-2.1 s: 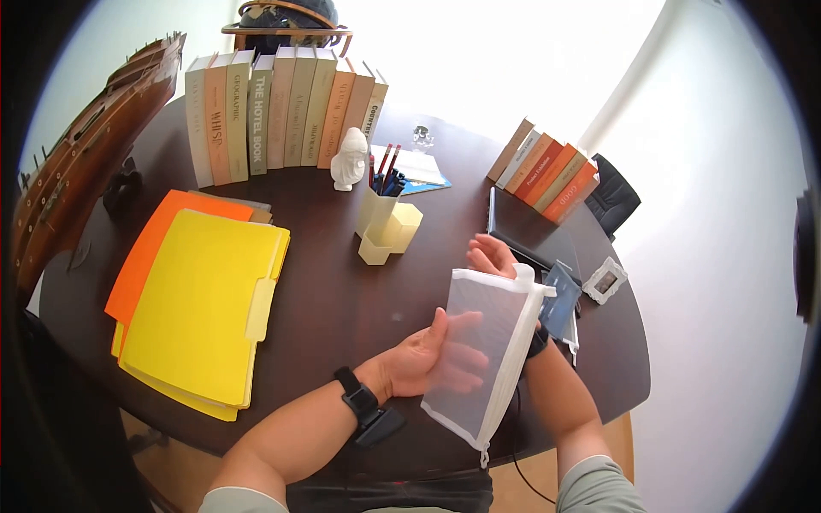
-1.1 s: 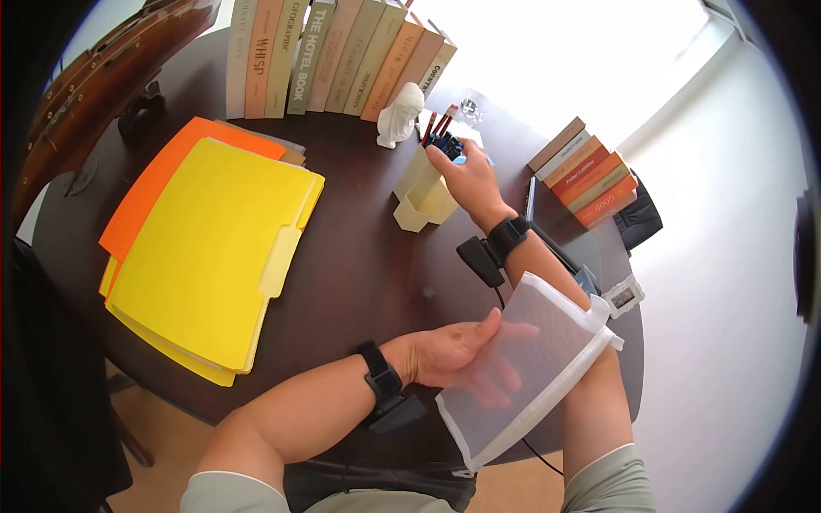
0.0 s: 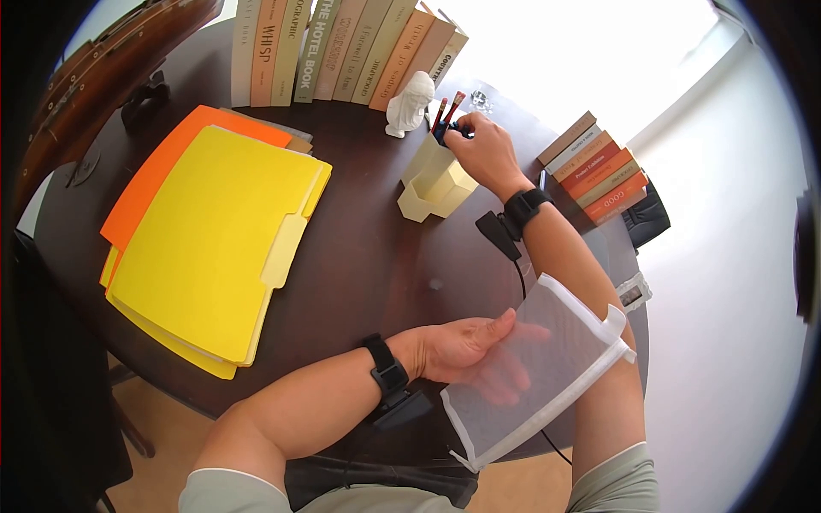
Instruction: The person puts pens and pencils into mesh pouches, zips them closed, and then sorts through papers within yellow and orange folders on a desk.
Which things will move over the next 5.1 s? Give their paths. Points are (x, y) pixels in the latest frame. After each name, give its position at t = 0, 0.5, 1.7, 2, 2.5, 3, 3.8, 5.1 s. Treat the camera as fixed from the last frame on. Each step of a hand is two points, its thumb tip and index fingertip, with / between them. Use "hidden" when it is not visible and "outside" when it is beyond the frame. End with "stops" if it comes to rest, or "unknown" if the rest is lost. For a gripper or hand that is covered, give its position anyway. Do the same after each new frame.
white mesh zipper pouch: (535, 369) (535, 370) (534, 372) (533, 372) (533, 374) (532, 384) (535, 377) (530, 386)
bunch of blue and black pens: (448, 139) (446, 134) (454, 137) (464, 133) (537, 135) (506, 260) (492, 257) (495, 256)
left hand: (511, 303)/(541, 338) (512, 306)/(541, 340) (515, 308)/(540, 346) (514, 308)/(538, 345) (516, 311)/(540, 346) (519, 320)/(537, 358) (518, 313)/(538, 348) (516, 319)/(534, 354)
right hand: (451, 135)/(460, 125) (442, 136)/(454, 126) (456, 131)/(463, 124) (466, 118)/(471, 111) (567, 119)/(564, 118) (510, 230)/(509, 234) (490, 225)/(495, 214) (459, 137)/(456, 116)

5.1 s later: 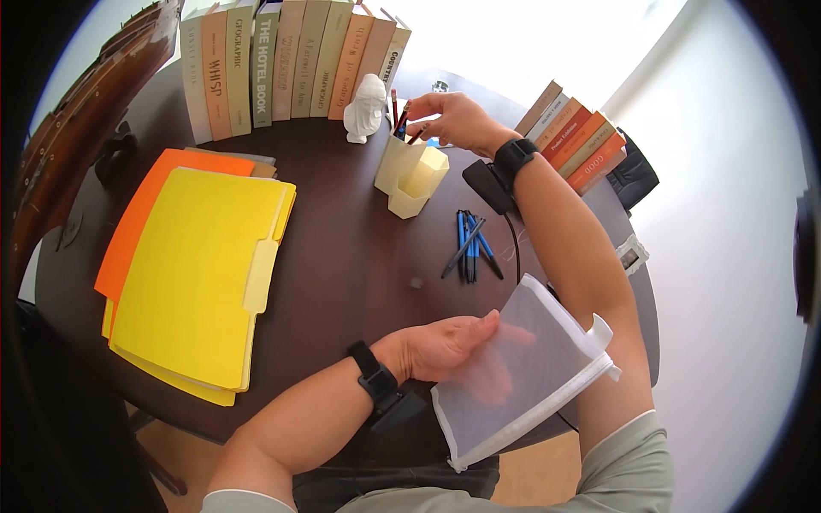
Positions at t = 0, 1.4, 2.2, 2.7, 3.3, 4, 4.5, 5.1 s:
white mesh zipper pouch: (523, 373) (525, 370) (522, 347) (493, 290) (480, 284) (481, 290) stops
pair of blue pens: (400, 131) (406, 131) (480, 102) (575, 253) (563, 300) (519, 316) (555, 304) (466, 302)
left hand: (496, 307)/(525, 339) (498, 306)/(529, 338) (481, 285)/(520, 313) (451, 251)/(478, 257) (444, 251)/(461, 251) (451, 254)/(467, 255) (451, 255)/(467, 257) (452, 255)/(479, 257)
right hand: (413, 132)/(409, 112) (408, 117)/(402, 114) (522, 93)/(527, 80) (598, 269)/(594, 262) (611, 273)/(610, 258) (579, 273)/(581, 251) (605, 270)/(607, 256) (547, 290)/(542, 254)

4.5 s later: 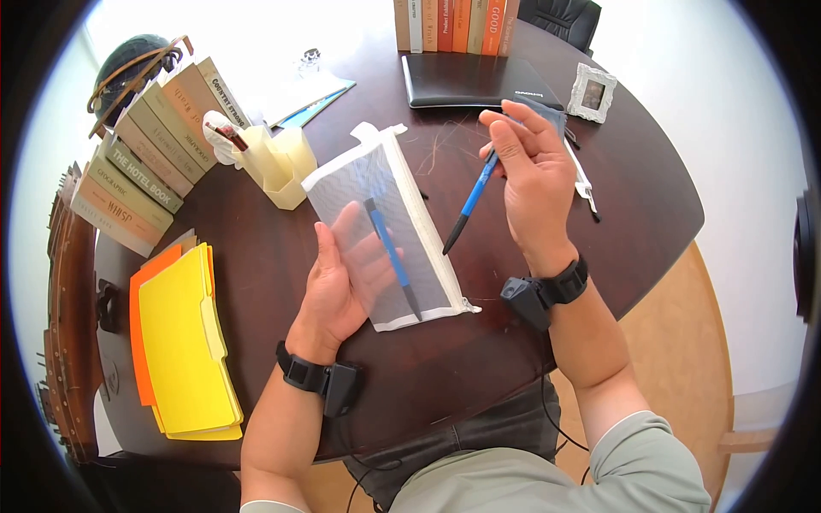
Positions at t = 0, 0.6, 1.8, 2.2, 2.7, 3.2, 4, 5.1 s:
white mesh zipper pouch: (384, 232) (384, 232) (405, 248) (406, 249) (365, 237) (351, 236) (362, 234) (369, 234)
bunch of blue and black pens: (371, 175) (371, 175) (371, 175) (371, 175) (371, 175) (360, 166) (423, 174) (444, 182)
pair of blue pens: (472, 201) (381, 251) (389, 238) (376, 270) (353, 257) (352, 260) (350, 265) (349, 267)
left hand: (315, 223)/(356, 206) (315, 223)/(360, 201) (340, 222)/(393, 206) (338, 226)/(384, 211) (306, 228)/(348, 205) (307, 226)/(342, 207) (317, 220)/(348, 202) (309, 230)/(343, 211)
right hand: (499, 126)/(501, 105) (410, 203)/(398, 160) (391, 262)/(392, 258) (391, 252)/(390, 249) (433, 170)/(438, 154) (346, 198)/(375, 144) (421, 190)/(449, 130) (422, 176)/(449, 114)

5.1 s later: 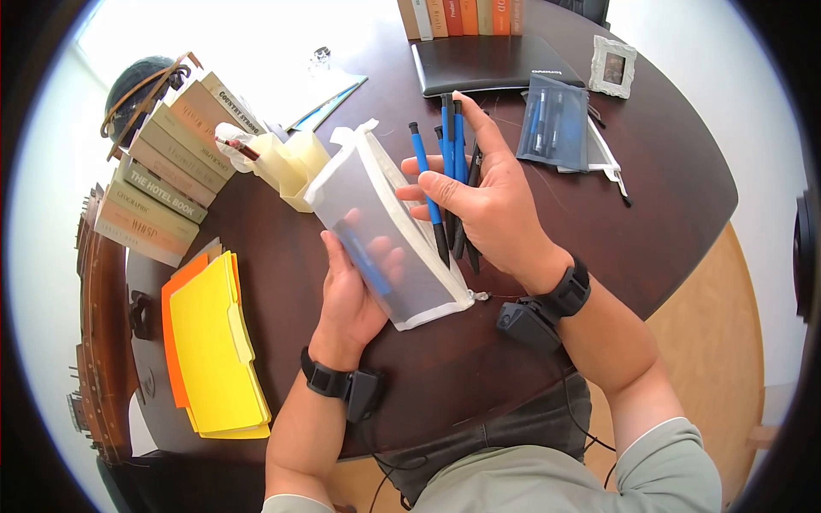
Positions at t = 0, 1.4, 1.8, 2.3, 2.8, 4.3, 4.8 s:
bunch of blue and black pens: (454, 177) (418, 193) (422, 194) (422, 205) (418, 211) (420, 211) (409, 231)
right hand: (426, 175)/(453, 103) (410, 197)/(458, 122) (413, 190)/(412, 178) (422, 195)/(416, 188) (415, 202)/(408, 190) (422, 176)/(410, 177) (399, 214)/(405, 218)

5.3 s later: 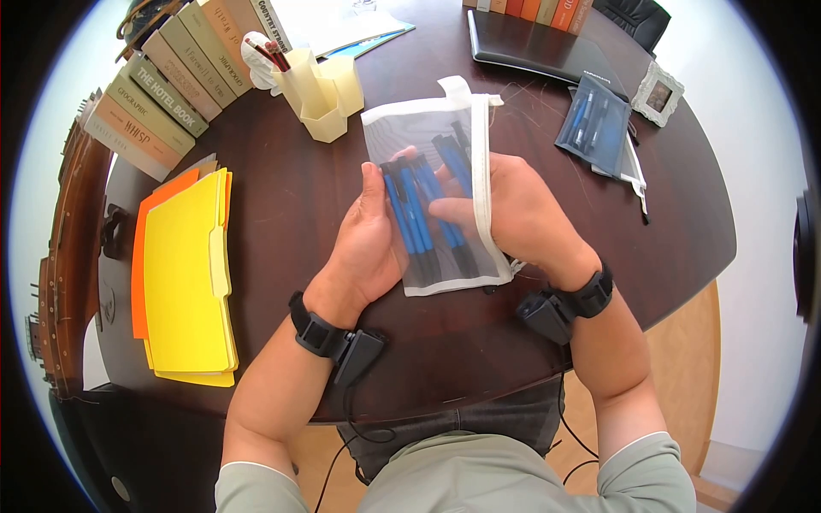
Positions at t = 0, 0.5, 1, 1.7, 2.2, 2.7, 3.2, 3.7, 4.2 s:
bunch of blue and black pens: (459, 186) (482, 177) (477, 181) (489, 179) (441, 201) (437, 203) (430, 202) (421, 211) (428, 211)
left hand: (365, 161)/(418, 153) (361, 163)/(421, 159) (363, 161)/(428, 160) (360, 163)/(422, 159) (359, 164)/(416, 156) (357, 163)/(411, 151) (356, 165)/(408, 150) (366, 164)/(421, 158) (382, 163)/(433, 168)
right hand: (443, 207)/(448, 186) (447, 161)/(451, 162) (470, 144)/(452, 142) (468, 138)/(457, 135) (477, 133)/(456, 122) (468, 137)/(471, 120) (456, 181)/(451, 145) (446, 205)/(443, 185) (446, 178)/(451, 168)

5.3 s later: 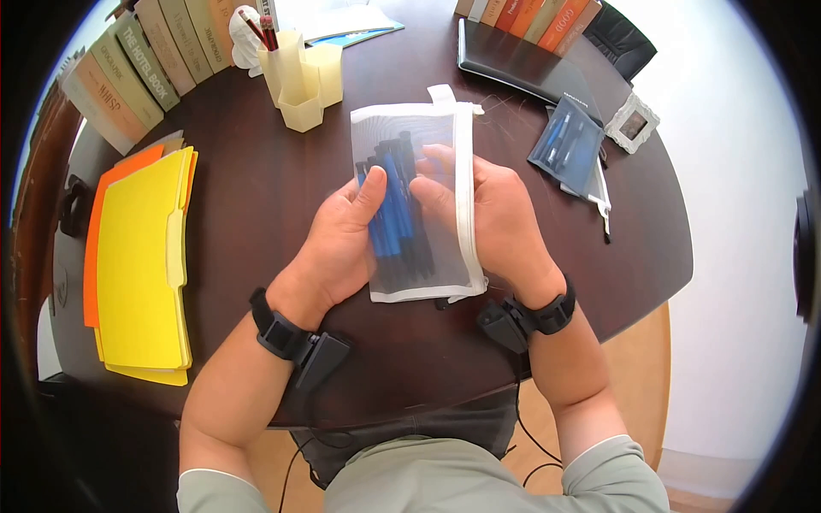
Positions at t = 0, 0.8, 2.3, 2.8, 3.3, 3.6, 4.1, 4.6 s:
white mesh zipper pouch: (418, 203) (398, 192) (393, 198) (416, 219) (414, 219) (411, 221) (376, 172) (395, 176)
bunch of blue and black pens: (400, 212) (379, 204) (363, 203) (379, 218) (382, 231) (376, 229) (361, 200) (376, 202)
pair of blue pens: (378, 228) (360, 225) (353, 217) (364, 224) (368, 239) (363, 239) (346, 210) (360, 210)
bunch of red pencils: (264, 33) (264, 33) (264, 33) (272, 28) (286, 11) outside (548, 181) (547, 196)
left hand: (372, 164)/(410, 177) (361, 159)/(395, 168) (334, 175)/(425, 198) (339, 199)/(447, 219) (346, 200)/(445, 227) (343, 199)/(435, 226) (330, 153)/(387, 184) (345, 156)/(396, 187)
right hand: (421, 186)/(429, 156) (440, 160)/(433, 149) (399, 48)/(391, 40) (247, 51)/(284, 25) outside/(280, 7) outside (592, 118)/(569, 123) (608, 133)/(578, 135)

